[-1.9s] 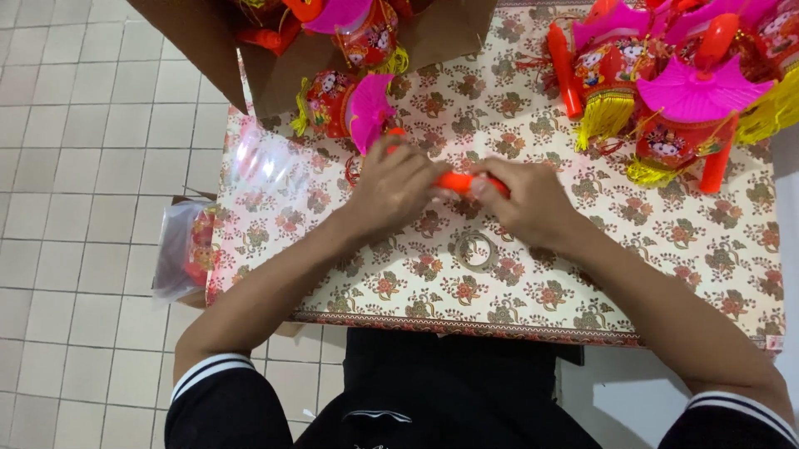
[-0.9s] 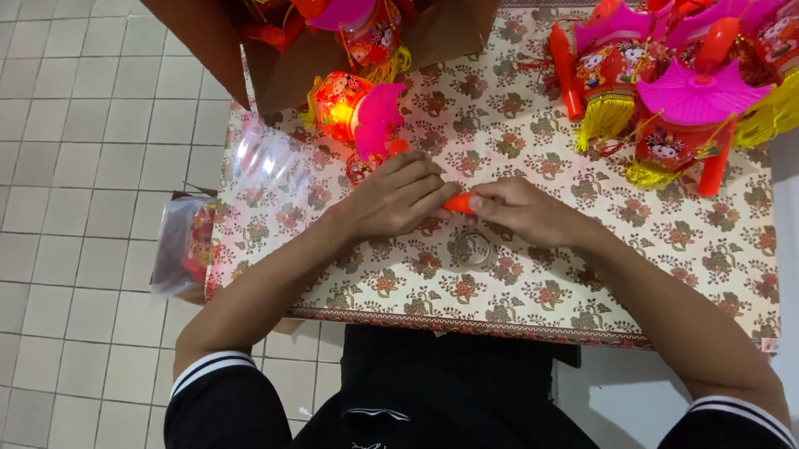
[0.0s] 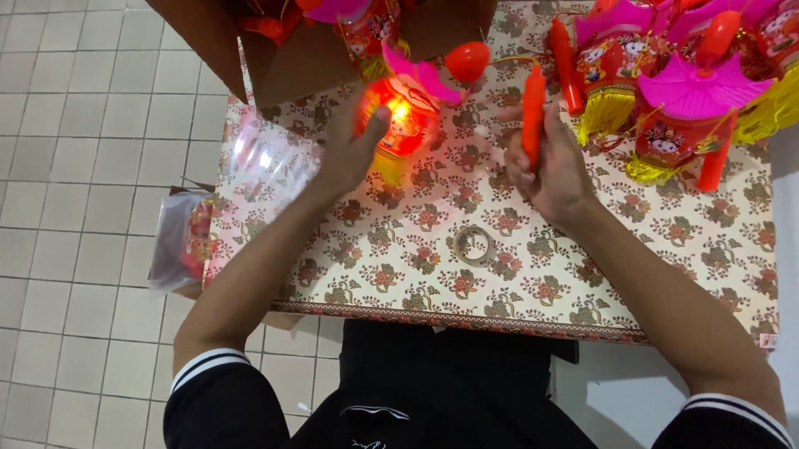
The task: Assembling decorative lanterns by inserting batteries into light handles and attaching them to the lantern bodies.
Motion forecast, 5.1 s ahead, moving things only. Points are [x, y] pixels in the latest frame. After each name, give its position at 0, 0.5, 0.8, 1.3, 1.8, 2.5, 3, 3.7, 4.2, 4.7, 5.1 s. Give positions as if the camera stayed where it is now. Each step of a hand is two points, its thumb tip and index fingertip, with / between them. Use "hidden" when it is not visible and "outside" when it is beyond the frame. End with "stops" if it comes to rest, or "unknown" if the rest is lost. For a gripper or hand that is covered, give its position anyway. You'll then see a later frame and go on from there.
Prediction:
red lantern with pink roof and yellow tassel: [402, 115] [429, 129] [432, 131] [434, 134] [436, 138] [400, 106] [367, 91] [355, 95] stops
orange-red lantern light handle: [533, 118] [527, 130] [524, 136] [522, 133] [505, 143] [512, 126] [493, 145] [461, 176] [460, 177] [464, 171] [463, 171]
left hand: [384, 105]/[390, 75] [379, 118]/[400, 107] [387, 117]/[408, 103] [400, 122]/[411, 104] [394, 123]/[415, 107] [412, 132]/[393, 73] [379, 117]/[369, 61] [455, 185]/[447, 160] [454, 184]/[439, 165] [453, 179]/[447, 154] [452, 181]/[449, 152]
right hand: [557, 104]/[498, 120] [544, 126]/[503, 137] [536, 140]/[502, 150] [536, 138]/[502, 152] [520, 153]/[489, 165] [507, 133]/[501, 134] [489, 150]/[490, 155] [460, 182]/[461, 165] [463, 193]/[464, 171] [465, 174]/[465, 163] [466, 182]/[473, 161]

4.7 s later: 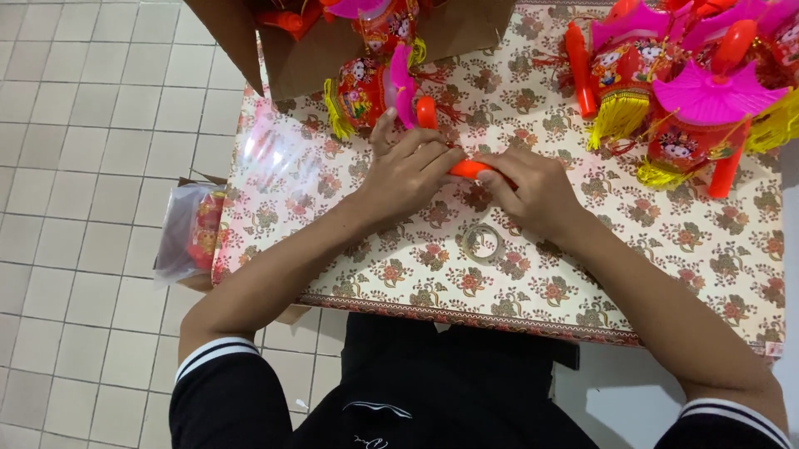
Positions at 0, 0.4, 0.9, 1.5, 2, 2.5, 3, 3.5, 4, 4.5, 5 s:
orange-red lantern light handle: [476, 171] [476, 171] [476, 174] [479, 176] [474, 176] [477, 177] [475, 175] [475, 177] [497, 170] [509, 218] [502, 234]
blue and white battery: hidden hidden hidden hidden hidden hidden hidden hidden [476, 163] [488, 223] [477, 247]
left hand: [465, 178]/[460, 154] [465, 179]/[462, 152] [465, 181]/[459, 155] [464, 180]/[459, 157] [465, 184]/[462, 157] [466, 181]/[459, 159] [467, 183]/[457, 159] [469, 188]/[459, 162] [463, 175]/[449, 156] [463, 183]/[464, 157] [466, 197]/[468, 169]
right hand: [477, 174]/[477, 163] [477, 182]/[485, 161] [478, 181]/[485, 165] [473, 181]/[482, 169] [474, 186]/[478, 170] [471, 184]/[481, 163] [473, 184]/[483, 166] [474, 179]/[478, 169] [489, 171]/[497, 162] [493, 235]/[484, 220] [494, 256]/[479, 234]

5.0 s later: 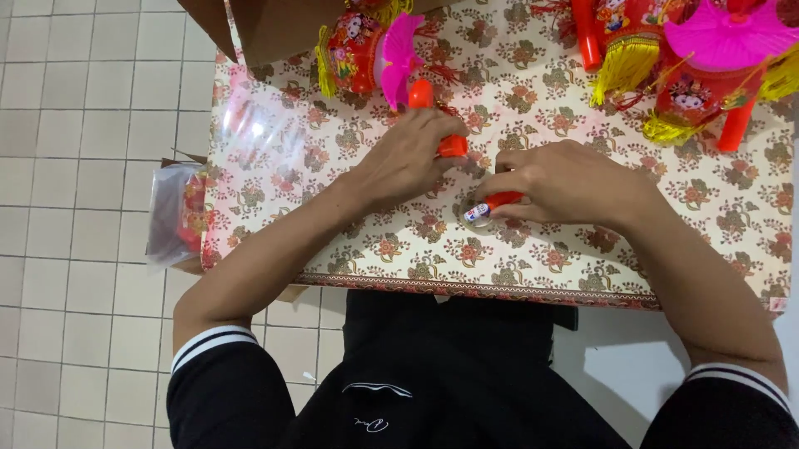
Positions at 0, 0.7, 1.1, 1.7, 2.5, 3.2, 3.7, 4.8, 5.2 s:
orange-red lantern light handle: [503, 198] [522, 180] [506, 209] [508, 199] [528, 132] [482, 143] [487, 150] stops
left hand: [463, 162]/[465, 130] [475, 163]/[477, 141] [478, 167]/[483, 141] [481, 165]/[485, 141] [475, 164]/[484, 144] [469, 156]/[470, 131] [467, 158]/[470, 135] [469, 159]/[471, 137] [461, 150]/[467, 129]
right hand: [495, 222]/[478, 200] [507, 199]/[503, 182] [505, 226]/[499, 211] [517, 210]/[501, 193] [514, 140]/[523, 112] [484, 150]/[487, 135] [487, 160]/[496, 138] [478, 174]/[480, 146] [485, 160]/[486, 137]

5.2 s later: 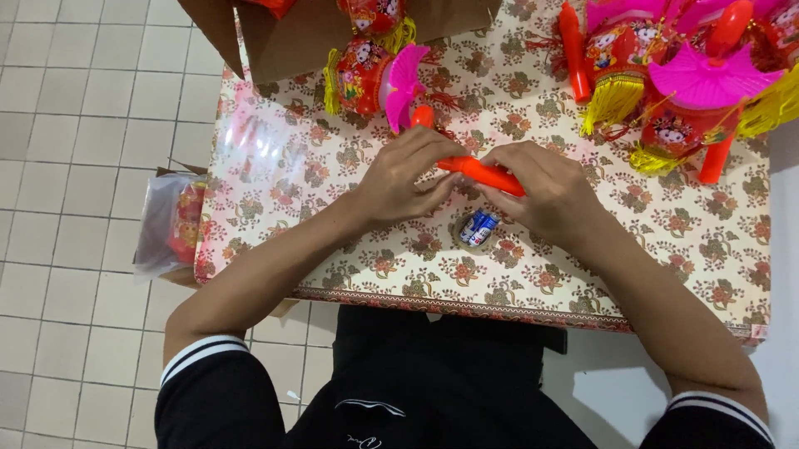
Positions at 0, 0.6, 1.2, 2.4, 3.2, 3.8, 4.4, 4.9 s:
red lantern with pink roof and yellow tassel: [371, 79] [371, 79] [371, 79] [371, 79] [371, 79] [371, 79] [390, 81] [396, 75]
orange-red lantern light handle: [487, 176] [492, 168] [497, 165] [495, 136] [490, 147] [486, 166] [510, 120] [550, 97]
left hand: [461, 173]/[467, 154] [464, 175]/[468, 157] [465, 176]/[469, 155] [450, 146]/[456, 127] [451, 149]/[458, 126] [463, 174]/[463, 149] [371, 94]/[385, 37] [421, 110]/[383, 41]
right hand: [484, 184]/[486, 162] [496, 156]/[498, 148] [515, 136]/[514, 139] [543, 119]/[520, 127] [530, 122]/[521, 181] [518, 142]/[504, 182] [527, 121]/[514, 144] [556, 99]/[533, 83]

